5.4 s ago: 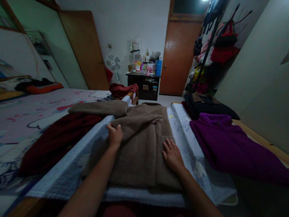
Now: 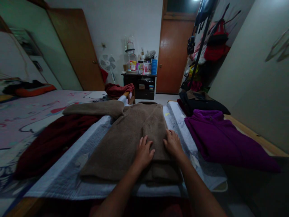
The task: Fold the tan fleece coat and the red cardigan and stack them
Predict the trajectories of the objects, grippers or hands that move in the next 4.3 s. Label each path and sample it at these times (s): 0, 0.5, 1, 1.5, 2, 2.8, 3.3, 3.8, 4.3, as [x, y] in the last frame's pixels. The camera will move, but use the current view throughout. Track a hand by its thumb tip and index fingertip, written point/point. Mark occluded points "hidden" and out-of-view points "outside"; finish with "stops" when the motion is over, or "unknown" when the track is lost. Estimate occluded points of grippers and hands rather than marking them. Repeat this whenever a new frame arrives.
left hand: [153, 150]/[153, 143] [160, 155]/[158, 144] [160, 153]/[157, 148] [155, 143]/[156, 135] [155, 143]/[156, 135] [155, 125]/[156, 121] [154, 123]/[153, 117] [157, 124]/[155, 117] [158, 124]/[156, 117]
right hand: [165, 139]/[166, 129] [157, 142]/[158, 133] [158, 131]/[159, 125] [158, 146]/[159, 136] [161, 146]/[159, 139] [157, 127]/[158, 121] [156, 119]/[157, 116] [153, 111]/[156, 108] [153, 109]/[155, 107]

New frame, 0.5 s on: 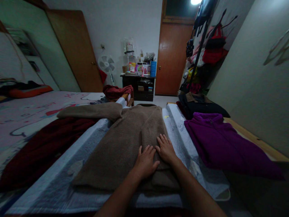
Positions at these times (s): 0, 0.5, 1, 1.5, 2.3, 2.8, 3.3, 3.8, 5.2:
left hand: [159, 162]/[157, 149] [159, 159]/[156, 153] [154, 148]/[155, 139] [154, 148]/[155, 139] [154, 129]/[155, 124] [153, 127]/[152, 120] [156, 128]/[154, 120] [157, 128]/[155, 121] [156, 127]/[149, 121]
right hand: [156, 146]/[157, 138] [157, 135]/[158, 129] [157, 151]/[158, 141] [161, 152]/[158, 143] [156, 130]/[157, 125] [155, 123]/[156, 119] [152, 114]/[155, 111] [152, 112]/[154, 109] [150, 113]/[154, 110]

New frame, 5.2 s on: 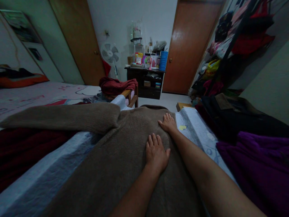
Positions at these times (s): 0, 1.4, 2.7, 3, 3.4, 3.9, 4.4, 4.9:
left hand: [169, 148]/[158, 136] [169, 148]/[162, 135] [169, 157]/[165, 142] [171, 206]/[170, 179] outside/[168, 205] outside/[165, 206] outside [97, 204]/[106, 174]
right hand: [159, 121]/[165, 115] [164, 119]/[166, 116] outside/[181, 194] outside/[181, 191] outside/[182, 193] outside/[171, 193] outside/[169, 197] [147, 182]/[150, 164]

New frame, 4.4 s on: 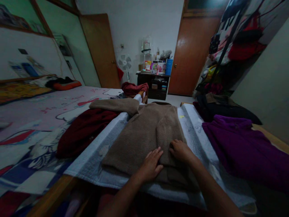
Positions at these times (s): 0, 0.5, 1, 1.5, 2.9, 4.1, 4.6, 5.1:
tan fleece coat: [153, 135] [153, 135] [153, 134] [153, 134] [154, 136] [160, 136] [164, 136] [165, 136]
left hand: [161, 167]/[163, 152] [141, 132]/[142, 125] [136, 119]/[133, 113] [129, 110]/[120, 106] [143, 140]/[145, 135] [140, 146]/[142, 136] [152, 148]/[154, 147] [154, 148]/[151, 138]
right hand: [170, 148]/[170, 144] [158, 137]/[159, 131] [159, 138]/[160, 132] [158, 137]/[159, 133] [150, 133]/[148, 120] [186, 111]/[188, 108] [193, 125]/[194, 123] [195, 123]/[196, 121]

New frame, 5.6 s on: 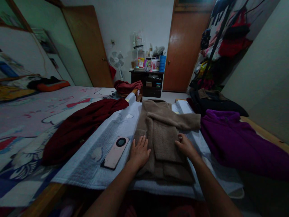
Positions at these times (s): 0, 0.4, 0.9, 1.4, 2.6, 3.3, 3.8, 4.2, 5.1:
left hand: [150, 149]/[148, 140] [149, 150]/[148, 141] [149, 150]/[148, 141] [149, 154]/[150, 145] [140, 154]/[139, 143] [148, 143]/[147, 134] [147, 142]/[147, 134] [147, 143]/[149, 137] [152, 144]/[152, 136]
right hand: [175, 141]/[176, 136] [169, 153]/[169, 138] [167, 135]/[163, 130] [174, 145]/[174, 145] [148, 133]/[148, 128] [153, 134]/[154, 126] [152, 137]/[154, 129] [151, 158]/[152, 141] [160, 161]/[154, 147]

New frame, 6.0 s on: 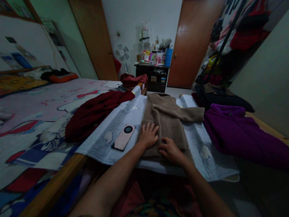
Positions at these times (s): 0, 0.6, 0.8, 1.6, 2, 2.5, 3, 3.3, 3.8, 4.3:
left hand: [157, 136]/[158, 126] [157, 135]/[158, 127] [156, 131]/[157, 126] [152, 111]/[152, 109] [153, 113]/[153, 108] [154, 112]/[153, 107] [158, 112]/[156, 107] [157, 113]/[157, 108] [154, 107]/[152, 104] [156, 100]/[156, 98]
right hand: [160, 151]/[158, 150] [157, 144]/[158, 132] [157, 145]/[158, 134] [175, 114]/[173, 112] [178, 105]/[180, 105] [179, 105]/[180, 105] [172, 102]/[172, 100] [160, 104]/[161, 102] [161, 106]/[164, 104] [162, 106]/[164, 104]

